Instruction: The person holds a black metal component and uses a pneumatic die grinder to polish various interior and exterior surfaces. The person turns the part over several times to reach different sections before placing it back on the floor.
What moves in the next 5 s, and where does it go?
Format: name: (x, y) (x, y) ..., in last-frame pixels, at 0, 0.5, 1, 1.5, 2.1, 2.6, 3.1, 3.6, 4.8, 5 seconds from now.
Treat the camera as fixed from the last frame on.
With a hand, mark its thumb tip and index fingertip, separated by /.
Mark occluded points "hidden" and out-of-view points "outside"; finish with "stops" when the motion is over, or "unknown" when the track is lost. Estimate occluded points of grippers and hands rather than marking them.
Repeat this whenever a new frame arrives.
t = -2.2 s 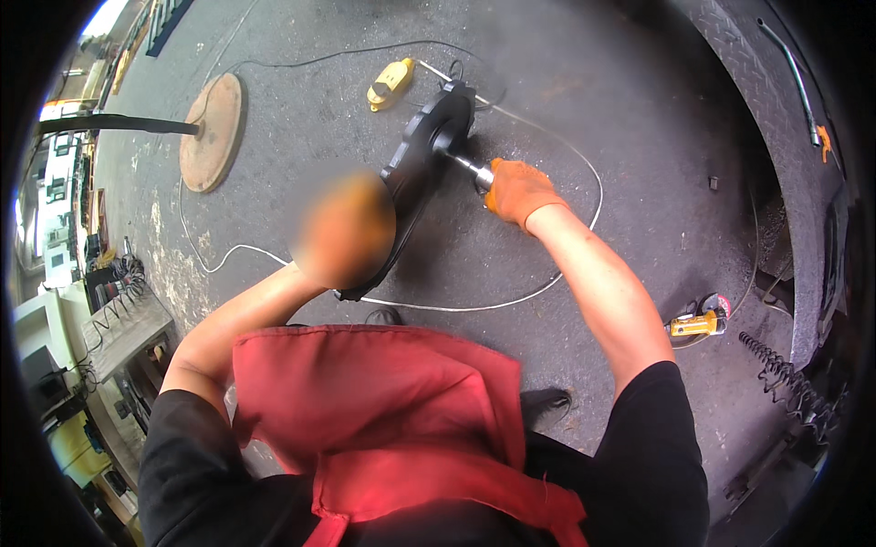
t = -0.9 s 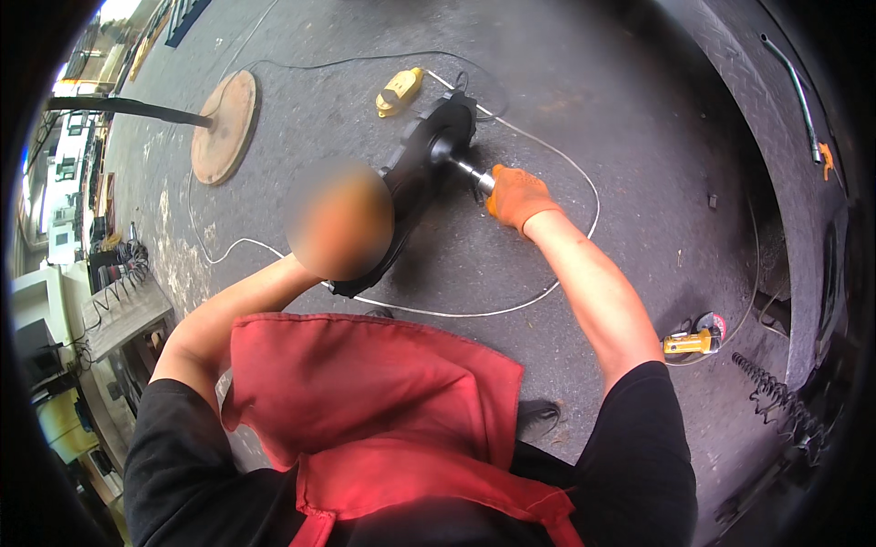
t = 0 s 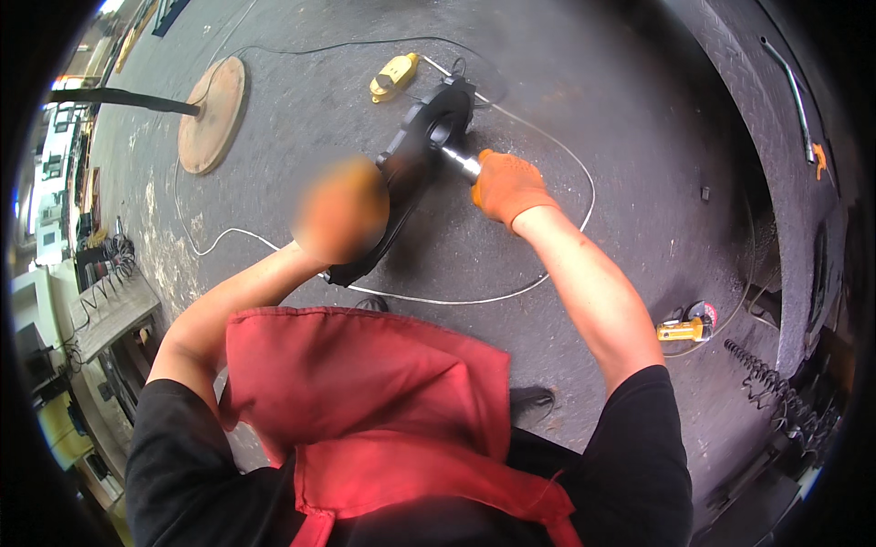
black metal housing cover: (407, 175) (403, 175) (403, 173) (403, 176) (401, 174) (391, 186) (390, 192) (387, 190) (376, 178) (381, 169)
silver pneumatic die grinder: (476, 172) (472, 169) (470, 177) (473, 179) (464, 171) (452, 268) (431, 259) (440, 268) (521, 307) (524, 315)
air hose with metal coupler: (728, 321) (728, 321) (728, 321) (728, 321) (728, 321) (640, 360) (624, 367) (623, 377) (655, 364) (655, 374)
left hand: (368, 196)/(368, 183) (368, 202)/(363, 176) (365, 198)/(357, 178) (367, 198)/(360, 178) (369, 196)/(359, 173) (369, 189)/(360, 173) (376, 189)/(366, 175) (366, 186)/(360, 169) (363, 264)/(354, 217) (395, 252)/(384, 215)
right hand: (486, 182)/(487, 173) (479, 189)/(485, 186) (477, 198)/(482, 198) (475, 201)/(483, 198) (468, 194)/(477, 198) (451, 281)/(463, 269) (435, 273)/(443, 264) (439, 282)/(451, 273) (506, 311)/(518, 306) (510, 317)/(522, 310)

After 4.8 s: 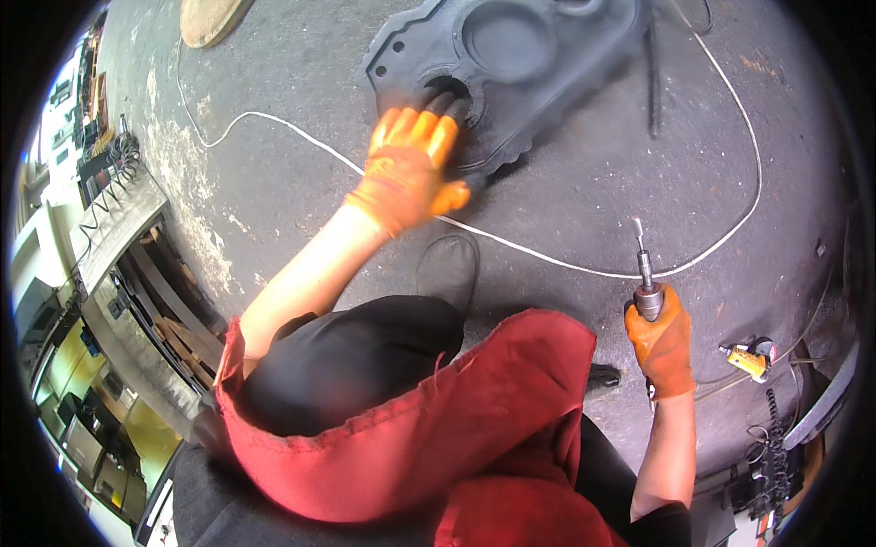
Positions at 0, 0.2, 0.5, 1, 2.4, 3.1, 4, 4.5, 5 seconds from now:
black metal housing cover: (504, 62) (503, 48) (504, 46) (440, 64) (430, 32) (422, 47) stops
silver pneumatic die grinder: (650, 304) (647, 310) (645, 317) (645, 332) (594, 147) (526, 95) (525, 87) (544, 72) (557, 61)
air hose with metal coupler: (719, 390) (714, 401) (705, 413) (704, 424) (746, 386) (748, 431) (743, 461) stops
left hand: (459, 185)/(459, 113) (504, 172)/(500, 116) (464, 176)/(465, 116) (374, 125)/(400, 132) (359, 110)/(343, 66) (354, 103)/(338, 77) (361, 98)/(352, 97) (363, 89)/(345, 83) (363, 91)/(348, 81)
right hand: (633, 304)/(644, 298) (632, 309)/(644, 301) (631, 317)/(644, 312) (631, 331)/(642, 322) (590, 163)/(607, 152) (533, 118)/(546, 99) (530, 109)/(539, 91) (539, 95)/(547, 80) (563, 82)/(571, 69)

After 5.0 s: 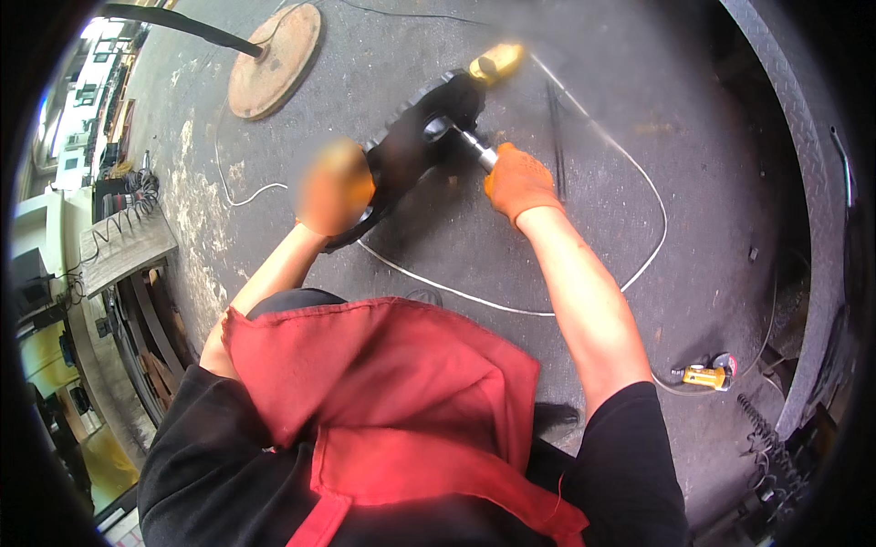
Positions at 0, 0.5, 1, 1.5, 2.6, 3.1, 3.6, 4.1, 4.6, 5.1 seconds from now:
black metal housing cover: (404, 153) (405, 151) (403, 153) (383, 144) (382, 149) (384, 150) (382, 147) (387, 137) (393, 165) (446, 170)
silver pneumatic die grinder: (491, 161) (492, 161) (488, 158) (540, 260) (586, 291) (585, 309) (583, 313) (583, 315) (586, 327) (590, 313)
air hose with metal coupler: (683, 392) (680, 399) (680, 394) (664, 421) (573, 405) (570, 411) (566, 411) (636, 429) (631, 436) (644, 431)
left hand: (370, 179)/(362, 171) (366, 172)/(359, 169) (370, 179)/(367, 168) (348, 137)/(343, 128) (349, 222)/(352, 202) (342, 178)/(338, 162) (333, 169)/(329, 156) (403, 181)/(396, 157) (415, 131)/(414, 124) (410, 132)/(427, 137)
right hand: (494, 175)/(501, 166) (489, 177)/(500, 168) (487, 173)/(496, 169) (527, 265)/(541, 259) (562, 293)/(567, 291) (564, 307)/(569, 305) (562, 312)/(567, 311) (561, 314)/(568, 313) (570, 327)/(578, 325) (575, 311)/(586, 307)

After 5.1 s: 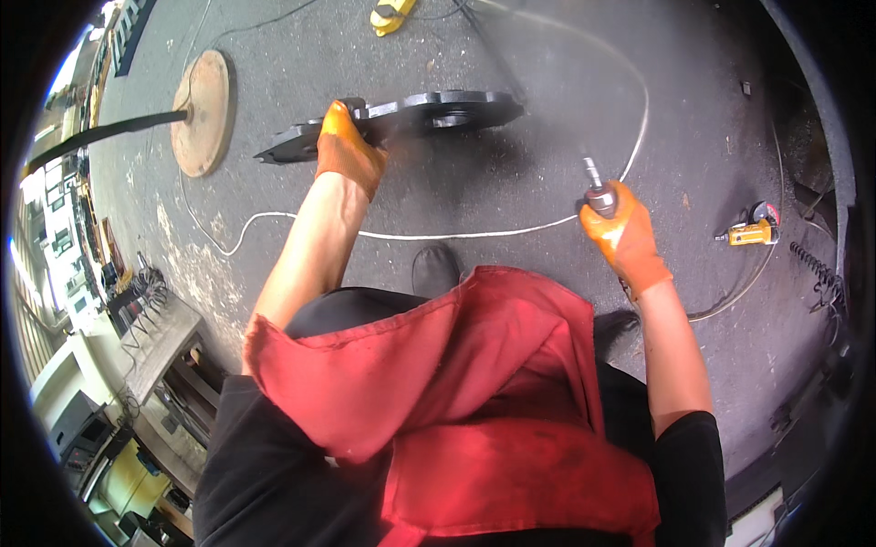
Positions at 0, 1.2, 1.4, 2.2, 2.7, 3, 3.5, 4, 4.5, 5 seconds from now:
black metal housing cover: (393, 123) (386, 118) (388, 119) (397, 164) (404, 150) (405, 164) (450, 129) stops
silver pneumatic die grinder: (602, 202) (437, 187) (479, 202) (670, 178) (654, 158) (646, 162) (694, 179) (735, 209) (736, 225) (702, 165)
air hose with metal coupler: (709, 313) (663, 328) (676, 351) (617, 333) (602, 312) (601, 327) (587, 323) (581, 340) (612, 344) (515, 229)
left hand: (338, 105)/(357, 102) (327, 100)/(358, 103) (332, 97)/(353, 102) (352, 163)/(369, 157) (388, 175)/(396, 165) (379, 188)/(389, 185) (535, 194)/(552, 161) (631, 223)/(632, 212) (625, 212)/(615, 216) (505, 183)/(498, 138)
right hand: (585, 206)/(596, 198) (419, 190)/(437, 190) (464, 201)/(479, 199) (644, 160)/(639, 150) (639, 152)/(634, 141) (630, 151)/(626, 139) (697, 139)/(677, 126) (752, 164)/(733, 151) (733, 164)/(718, 150) (680, 170)/(684, 175)

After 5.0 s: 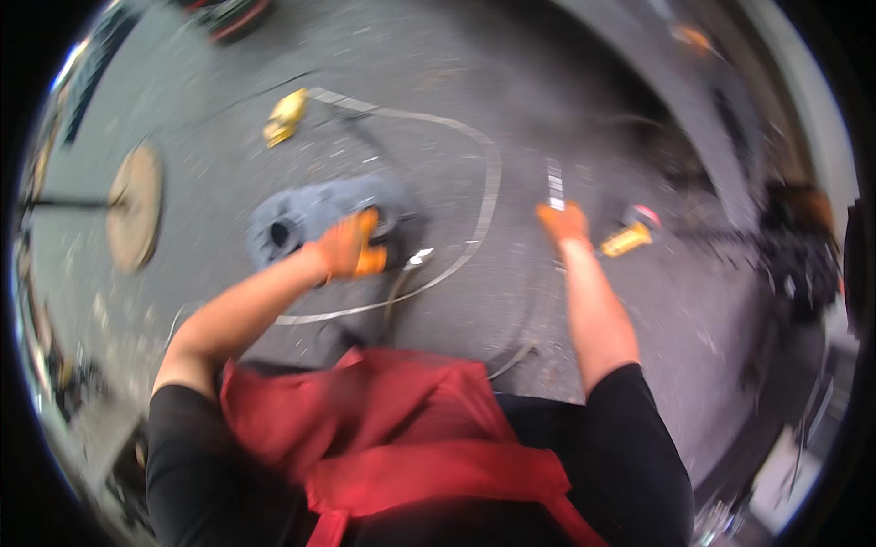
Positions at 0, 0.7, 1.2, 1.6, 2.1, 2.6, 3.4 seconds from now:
black metal housing cover: (323, 219) (335, 233) (323, 245) (313, 275) (342, 265) (300, 320) outside
silver pneumatic die grinder: (557, 198) (542, 230) (542, 230) (542, 230) (542, 230) (542, 230) hidden
left hand: (382, 261)/(374, 224) (283, 245)/(255, 241) (269, 291)/(237, 287) (266, 324)/(224, 286) (286, 320)/(311, 280) (311, 371)/(321, 326) outside
right hand: (542, 211)/(550, 213) (394, 221)/(417, 183) (393, 235)/(407, 183) (411, 261)/(419, 225) (423, 258)/(421, 229) (588, 385)/(596, 359) (457, 478)/(490, 399)

